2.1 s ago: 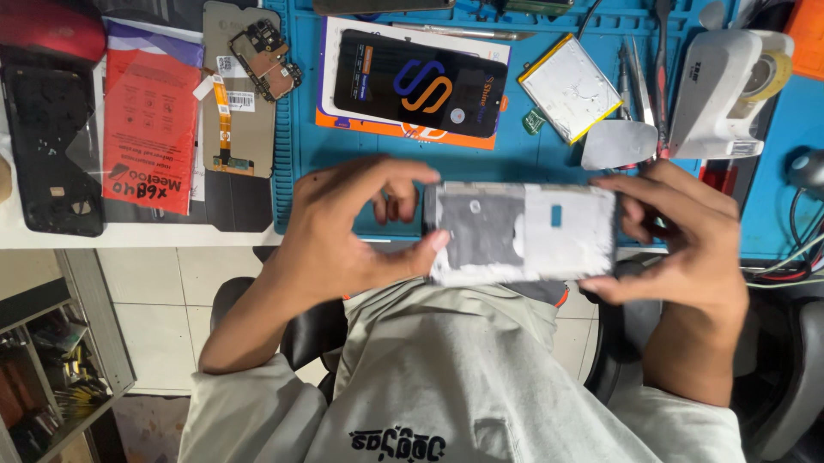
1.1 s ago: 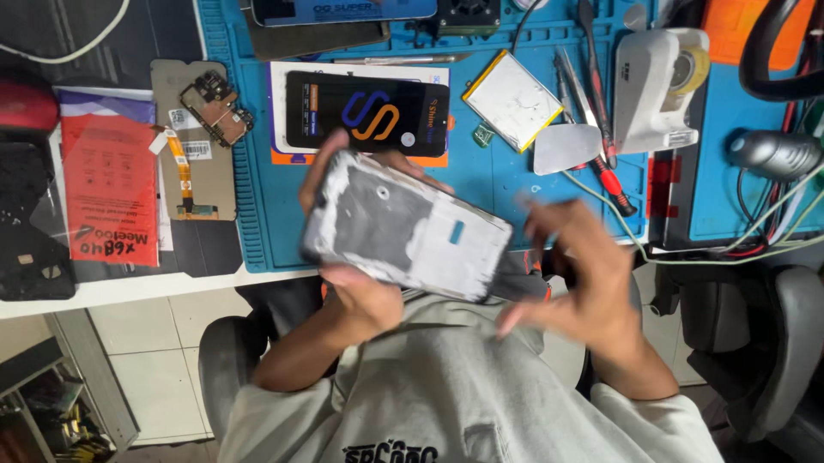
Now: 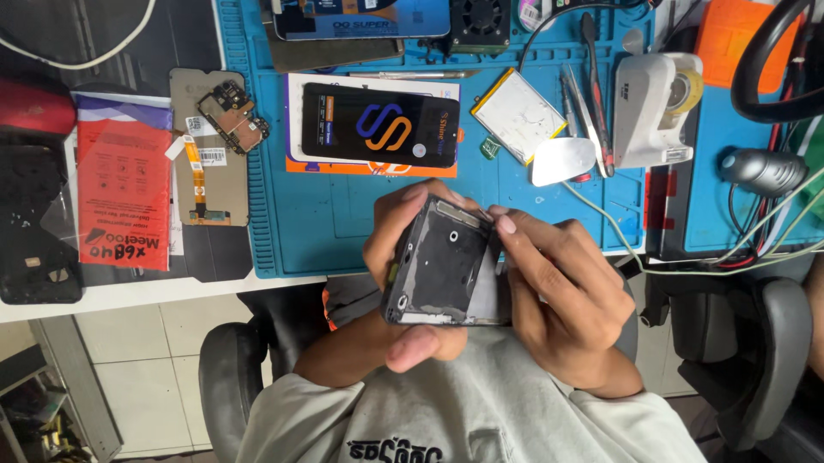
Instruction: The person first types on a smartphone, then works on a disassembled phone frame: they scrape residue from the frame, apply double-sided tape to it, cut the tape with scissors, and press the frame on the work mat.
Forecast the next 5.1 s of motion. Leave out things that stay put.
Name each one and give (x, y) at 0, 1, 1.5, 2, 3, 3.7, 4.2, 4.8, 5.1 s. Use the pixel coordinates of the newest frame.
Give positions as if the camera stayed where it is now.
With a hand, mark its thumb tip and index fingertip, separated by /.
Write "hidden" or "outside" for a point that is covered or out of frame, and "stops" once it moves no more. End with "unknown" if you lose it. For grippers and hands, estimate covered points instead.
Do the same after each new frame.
gray disassembled phone frame: (448, 264) (427, 269) (439, 270) (440, 274) (451, 297) (457, 298) (465, 310) (459, 313) (454, 299)
red and black screwdriver: hidden (520, 267) (525, 273) (525, 270) hidden hidden (526, 257) (544, 160) (557, 210)
left hand: (388, 372)/(408, 195) (389, 375)/(387, 202) (400, 366)/(404, 204) (389, 363)/(409, 207) (383, 390)/(415, 229) (388, 379)/(424, 233) (374, 373)/(430, 240) (355, 347)/(430, 233) (371, 334)/(442, 214)
right hand: (519, 257)/(508, 224) (480, 260)/(467, 228) (484, 254)/(469, 223) (491, 255)/(476, 222) (513, 272)/(484, 243) (516, 271)/(491, 243) (516, 259)/(521, 221) (498, 174)/(499, 182) (485, 197)/(489, 199)

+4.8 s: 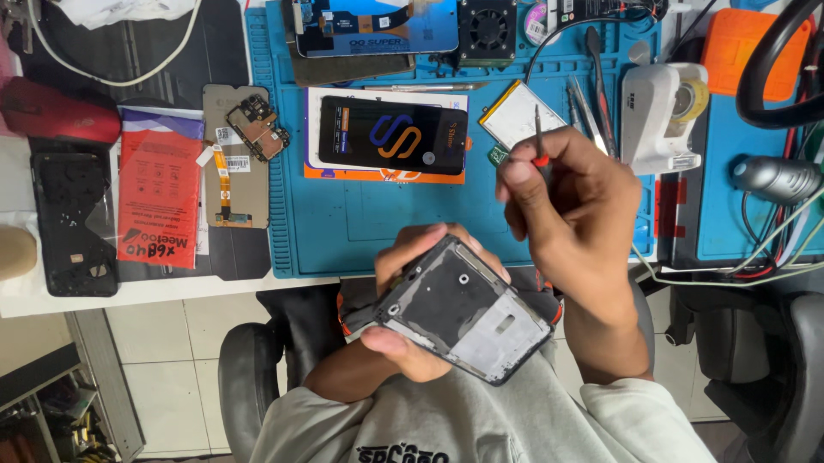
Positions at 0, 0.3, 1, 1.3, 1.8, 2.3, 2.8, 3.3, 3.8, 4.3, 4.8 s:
gray disassembled phone frame: (463, 310) (459, 296) (422, 228) (427, 225) (421, 228) (452, 240) (440, 296) (435, 231) (450, 224) (452, 225) (458, 224)
red and black screwdriver: (541, 159) (545, 199) (623, 182) (623, 183) (634, 201) stops
left hand: (363, 339)/(437, 233) (378, 327)/(449, 215) (411, 294)/(354, 182) (424, 281)/(358, 194) (415, 278)/(357, 179) (428, 285)/(365, 188) (453, 320)/(443, 240) (355, 255)/(370, 221) (395, 278)/(366, 187) (421, 270)/(401, 200) (473, 260)/(454, 202)
right hand: (504, 178)/(504, 185) (489, 198)/(493, 200) (627, 198)/(630, 167) (622, 192)/(632, 179) (485, 255)/(489, 156) (507, 279)/(571, 178) (512, 319)/(620, 209) (488, 264)/(537, 188) (496, 261)/(530, 196) (526, 232)/(537, 222) (490, 263)/(514, 198)

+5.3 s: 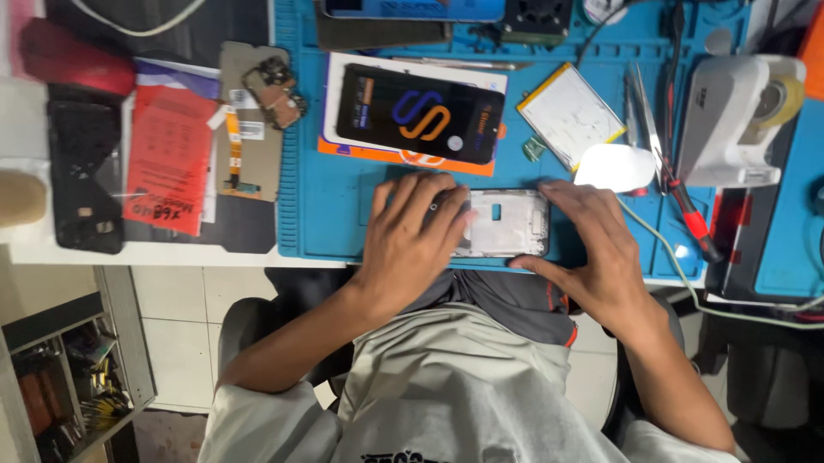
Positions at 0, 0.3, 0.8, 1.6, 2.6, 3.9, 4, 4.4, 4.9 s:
left hand: (473, 217)/(464, 186) (446, 205)/(449, 193) (463, 174)/(466, 163) (495, 188)/(498, 177) (544, 306)/(540, 251) (408, 286)/(406, 245) (416, 281)/(414, 235) (476, 292)/(481, 248) (464, 252)/(468, 248)
right hand: (515, 264)/(547, 188) (514, 260)/(548, 184) (511, 259)/(553, 178) (504, 266)/(611, 162) (539, 252)/(627, 150) (541, 256)/(619, 149) stops

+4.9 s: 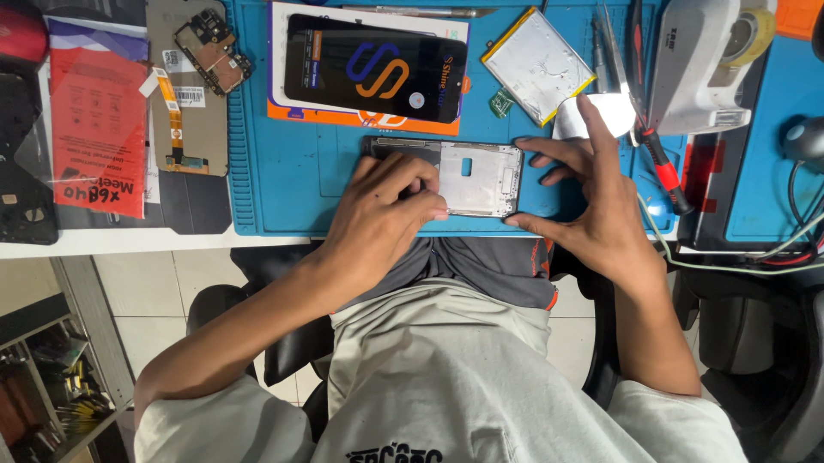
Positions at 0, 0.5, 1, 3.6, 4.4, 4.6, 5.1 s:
left hand: (434, 219)/(437, 214) (416, 193)/(415, 188) (418, 211)/(428, 200) (385, 228)/(358, 144) (387, 230)/(362, 146) stops
right hand: (509, 223)/(584, 99) (510, 222)/(581, 100) (510, 223)/(581, 101) outside (511, 206)/(529, 157) (492, 198)/(484, 181) (636, 125)/(655, 140)

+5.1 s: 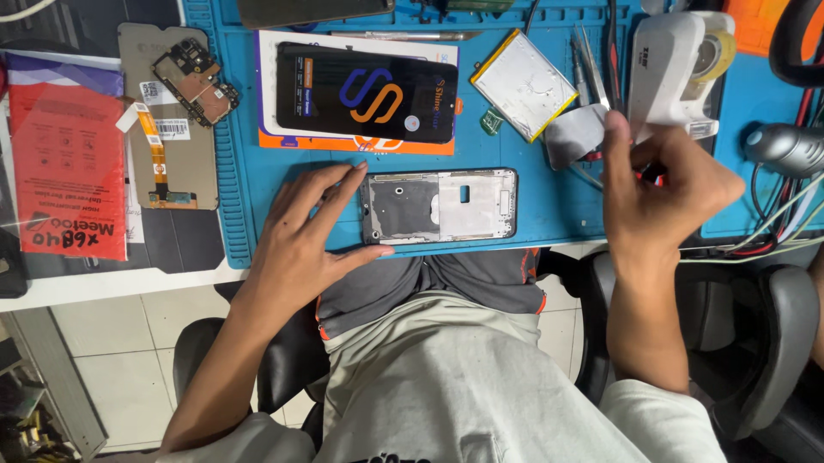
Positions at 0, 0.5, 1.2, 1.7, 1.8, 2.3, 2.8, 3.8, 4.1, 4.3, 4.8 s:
black replacement phone screen with S logo: (366, 93) (366, 93) (366, 93) (366, 93) (366, 93) (366, 93) (366, 93) (364, 96) (362, 82) (359, 45) outside
left hand: (387, 253)/(361, 168) (386, 249)/(357, 168) (395, 254)/(366, 179) (394, 255)/(367, 178) (393, 256)/(366, 178) (390, 256)/(363, 174) (386, 242)/(353, 161) (331, 139)/outside (323, 138)/outside (298, 125)/outside (205, 29)/outside
right hand: (615, 135)/(632, 148) (496, 239)/(523, 170) (459, 267)/(514, 188) (433, 282)/(483, 203) (464, 254)/(524, 186) (451, 271)/(477, 203) (600, 172)/(631, 188) (546, 141)/(556, 114) (544, 145)/(556, 112) (553, 136)/(564, 101) (547, 137)/(556, 104)

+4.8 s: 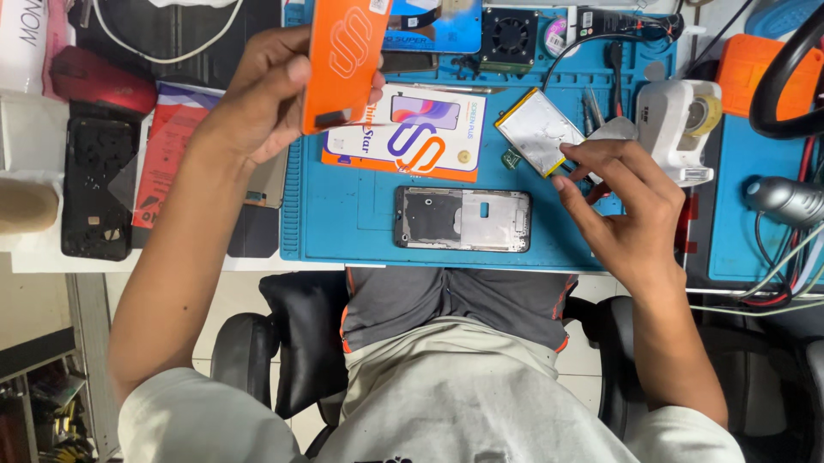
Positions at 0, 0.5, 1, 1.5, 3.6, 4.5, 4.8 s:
black replacement phone screen with S logo: (345, 58) (420, 99) (414, 122) stops
white double-sided tape roll: hidden hidden hidden hidden hidden (467, 197) (450, 177)
left hand: (307, 75)/(360, 39) (383, 150)/(395, 52) (383, 162)/(404, 64) (409, 239)/(413, 152) (548, 260)/(562, 250) (436, 264)/(430, 201) (445, 231)/(417, 164)
right hand: (559, 177)/(566, 149) (564, 187)/(569, 160) (508, 262)/(520, 173) (513, 259)/(554, 177) unknown

